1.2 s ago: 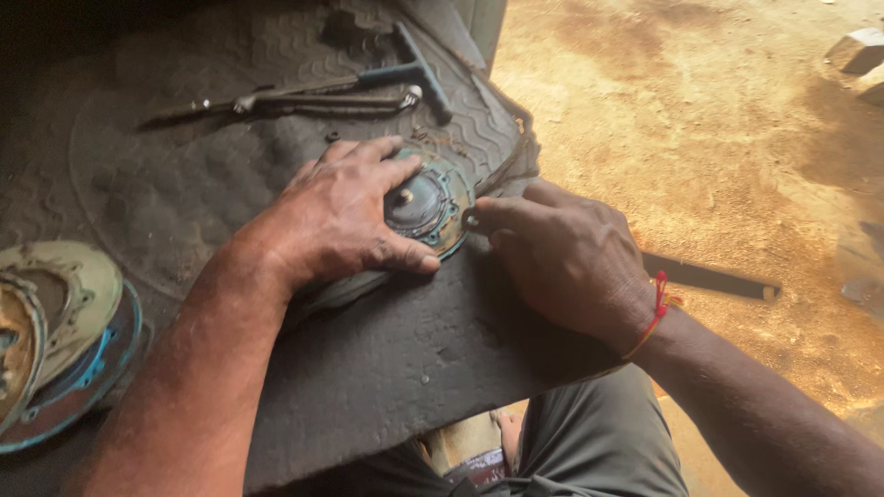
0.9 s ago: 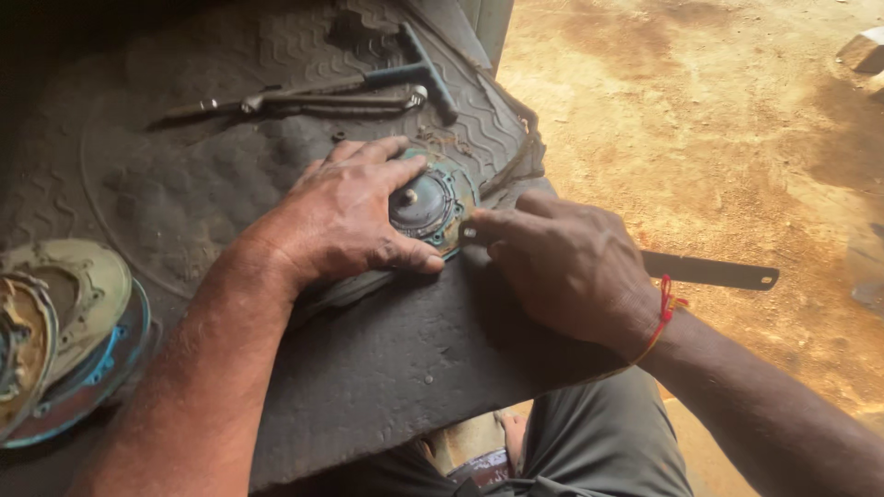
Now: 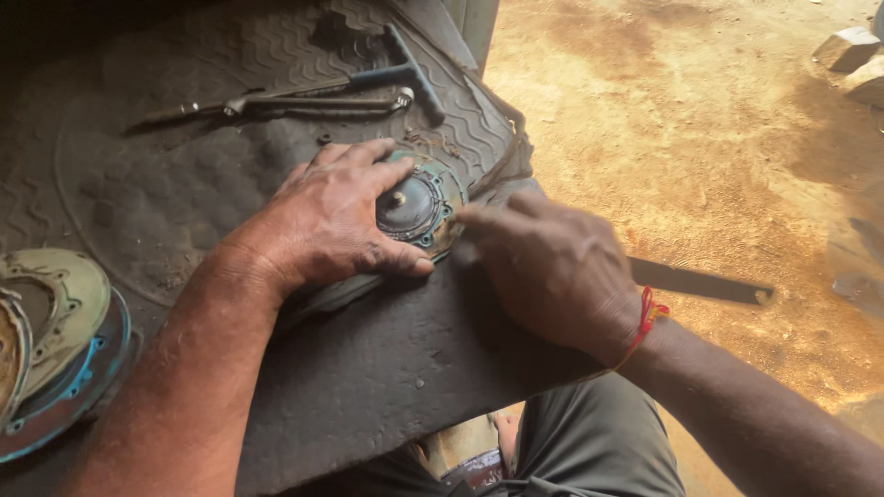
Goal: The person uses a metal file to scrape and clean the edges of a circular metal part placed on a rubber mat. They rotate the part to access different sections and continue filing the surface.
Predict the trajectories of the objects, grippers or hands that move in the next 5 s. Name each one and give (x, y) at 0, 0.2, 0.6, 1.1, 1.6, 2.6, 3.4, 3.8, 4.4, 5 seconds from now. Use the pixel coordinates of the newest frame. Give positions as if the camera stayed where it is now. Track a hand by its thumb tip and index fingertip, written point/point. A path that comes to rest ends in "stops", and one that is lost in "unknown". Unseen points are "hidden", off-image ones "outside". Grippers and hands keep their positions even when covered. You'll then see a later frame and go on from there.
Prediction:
flat dark metal file blade: (652, 273) (654, 271) (665, 281) (673, 285) (679, 289) (678, 270) stops
left hand: (428, 280)/(414, 154) (430, 276)/(414, 155) (429, 276)/(411, 156) (429, 276)/(412, 152) (452, 269)/(395, 163) (463, 263)/(432, 162) (458, 261)/(428, 163) stops
right hand: (489, 236)/(471, 221) (486, 252)/(462, 232) (492, 231)/(478, 212) (501, 231)/(488, 205) (515, 214)/(498, 193) (506, 224)/(490, 216) (503, 207)/(502, 191) (492, 207)/(487, 200) (495, 221)/(490, 211) (488, 226)/(487, 212)

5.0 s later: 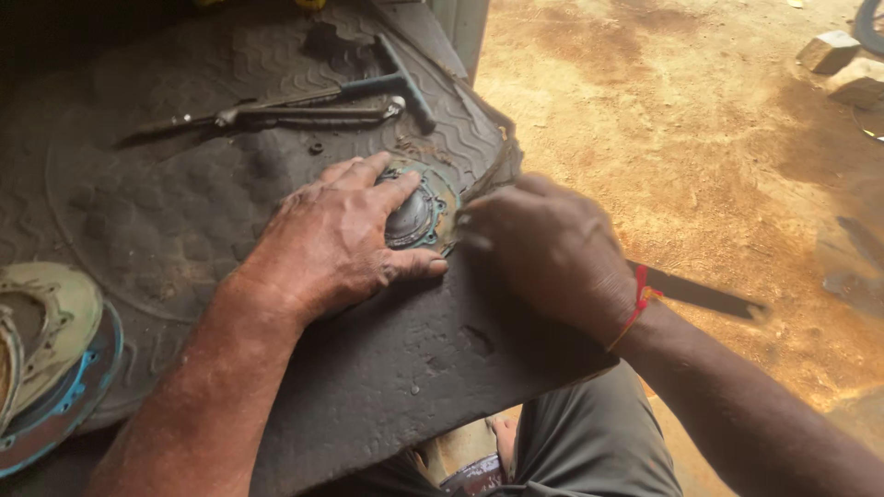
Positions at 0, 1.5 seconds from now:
flat dark metal file blade: (660, 282) (642, 276)
right hand: (477, 236)/(475, 223) (467, 223)/(457, 218)

